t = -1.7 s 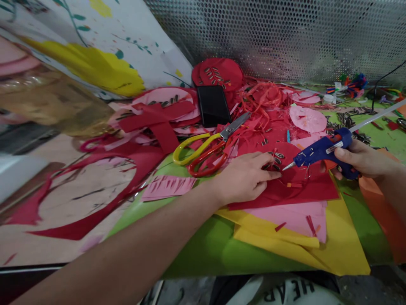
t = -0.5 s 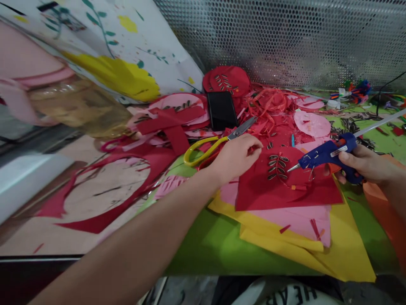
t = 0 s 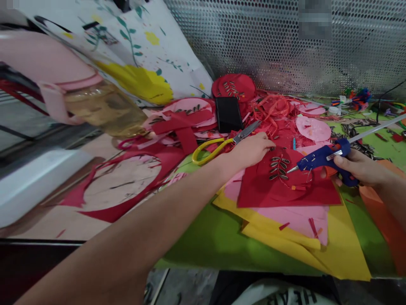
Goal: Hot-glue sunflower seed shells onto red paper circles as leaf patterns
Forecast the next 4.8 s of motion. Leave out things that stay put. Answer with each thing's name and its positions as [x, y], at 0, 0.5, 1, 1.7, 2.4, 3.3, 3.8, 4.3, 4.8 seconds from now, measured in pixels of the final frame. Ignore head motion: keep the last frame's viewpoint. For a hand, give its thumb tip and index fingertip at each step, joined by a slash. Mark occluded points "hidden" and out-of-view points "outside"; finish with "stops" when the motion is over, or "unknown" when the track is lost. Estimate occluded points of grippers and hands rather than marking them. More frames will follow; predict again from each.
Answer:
blue hot glue gun: [326, 158] [325, 158] [321, 165] [318, 174] [314, 173] [311, 169] [312, 169] [313, 170] [317, 168]
striped sunflower seed shell: hidden [273, 143] [263, 155] [271, 177] [273, 178] hidden hidden hidden [268, 174]
left hand: [267, 148]/[273, 148] [270, 146]/[270, 147] [258, 154]/[262, 158] [261, 175]/[271, 179] [262, 180]/[268, 184] unknown
right hand: [329, 160]/[324, 165] [328, 161]/[325, 167] [319, 178]/[317, 177] [316, 188]/[313, 178] [310, 186]/[306, 180] [308, 181]/[300, 176] [307, 181]/[301, 174] [308, 181]/[305, 176] [315, 181]/[307, 176]

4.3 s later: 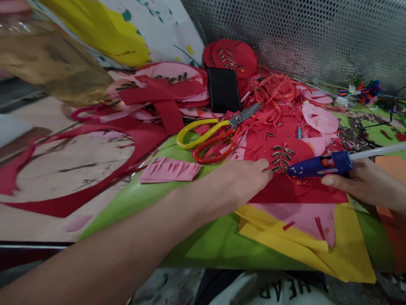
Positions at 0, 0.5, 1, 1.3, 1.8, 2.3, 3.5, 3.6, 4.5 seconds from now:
blue hot glue gun: [322, 165] [330, 164] [334, 159] [337, 158] [337, 159] [335, 159] [335, 160] [335, 160] [333, 164]
striped sunflower seed shell: hidden [271, 166] [271, 161] [280, 170] hidden hidden [280, 172] stops
left hand: [254, 179]/[263, 181] [266, 164]/[267, 164] [269, 162]/[267, 162] [269, 169]/[274, 176] [278, 178]/[277, 180] [274, 180]/[271, 183] [265, 178]/[277, 176] [264, 178]/[276, 176] [260, 169]/[273, 172]
right hand: [320, 177]/[311, 171] [328, 178]/[315, 171] [332, 174]/[324, 170] [335, 171]/[327, 169] [336, 173]/[327, 173] [334, 172]/[320, 171] [334, 174]/[321, 173] [335, 175]/[321, 173] [332, 178]/[317, 174]

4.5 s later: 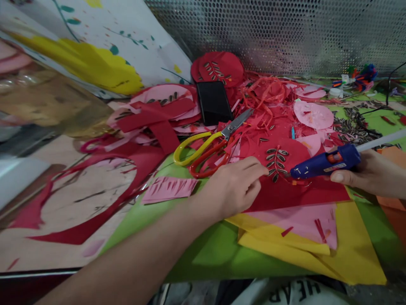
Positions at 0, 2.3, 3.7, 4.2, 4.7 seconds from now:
left hand: [254, 177]/[269, 177] [259, 180]/[280, 173] [259, 180]/[278, 175] [259, 178]/[275, 172] [258, 178]/[275, 171]

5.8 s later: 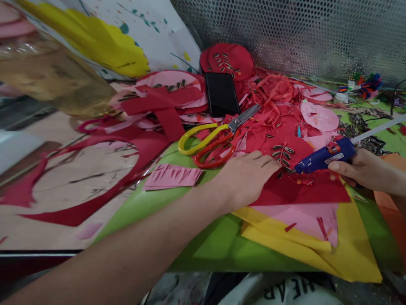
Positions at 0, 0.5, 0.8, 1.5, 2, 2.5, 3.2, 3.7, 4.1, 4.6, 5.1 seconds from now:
blue hot glue gun: [327, 157] [326, 157] [329, 161] [346, 146] [345, 147] [337, 159] [330, 170] stops
striped sunflower seed shell: hidden hidden [270, 136] [270, 136] [272, 132] [272, 137] [273, 149] [273, 157] [281, 164] hidden hidden
left hand: [261, 174]/[279, 168] [260, 174]/[278, 167] [260, 174]/[278, 167] [258, 152]/[265, 149] [268, 134]/[270, 136] unknown
right hand: [325, 165]/[335, 179] [323, 166]/[334, 179] [328, 174]/[321, 176] [352, 153]/[350, 159] [350, 154]/[345, 160] [338, 175]/[331, 172] [328, 186]/[318, 176] [326, 185]/[316, 174] [328, 186]/[318, 176] [325, 185]/[316, 175] [323, 183]/[317, 175]

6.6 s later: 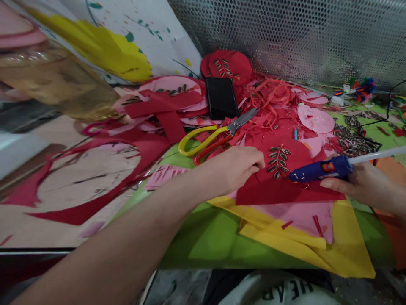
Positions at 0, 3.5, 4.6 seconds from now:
blue hot glue gun: [323, 169] [334, 157] [351, 131]
striped sunflower seed shell: hidden [281, 179] [280, 189]
left hand: [255, 166]/[260, 172] [273, 188]/[276, 188] [276, 176]/[270, 187]
right hand: [317, 182]/[315, 180] [332, 168]/[336, 172] [346, 137]/[347, 143]

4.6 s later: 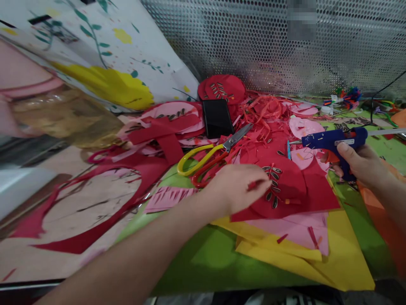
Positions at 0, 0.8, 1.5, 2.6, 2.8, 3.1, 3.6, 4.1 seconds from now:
blue hot glue gun: [336, 141] [327, 157] [317, 177] [318, 178] stops
left hand: [270, 189]/[265, 200] [276, 151]/[278, 151] [281, 151]/[283, 151] [280, 151]/[279, 150] stops
right hand: [332, 147]/[335, 152] [327, 165]/[332, 170] [316, 192]/[310, 188] [314, 189]/[313, 188] [314, 189]/[315, 188] [312, 190]/[309, 184] [315, 191]/[313, 185] [314, 191]/[313, 187]

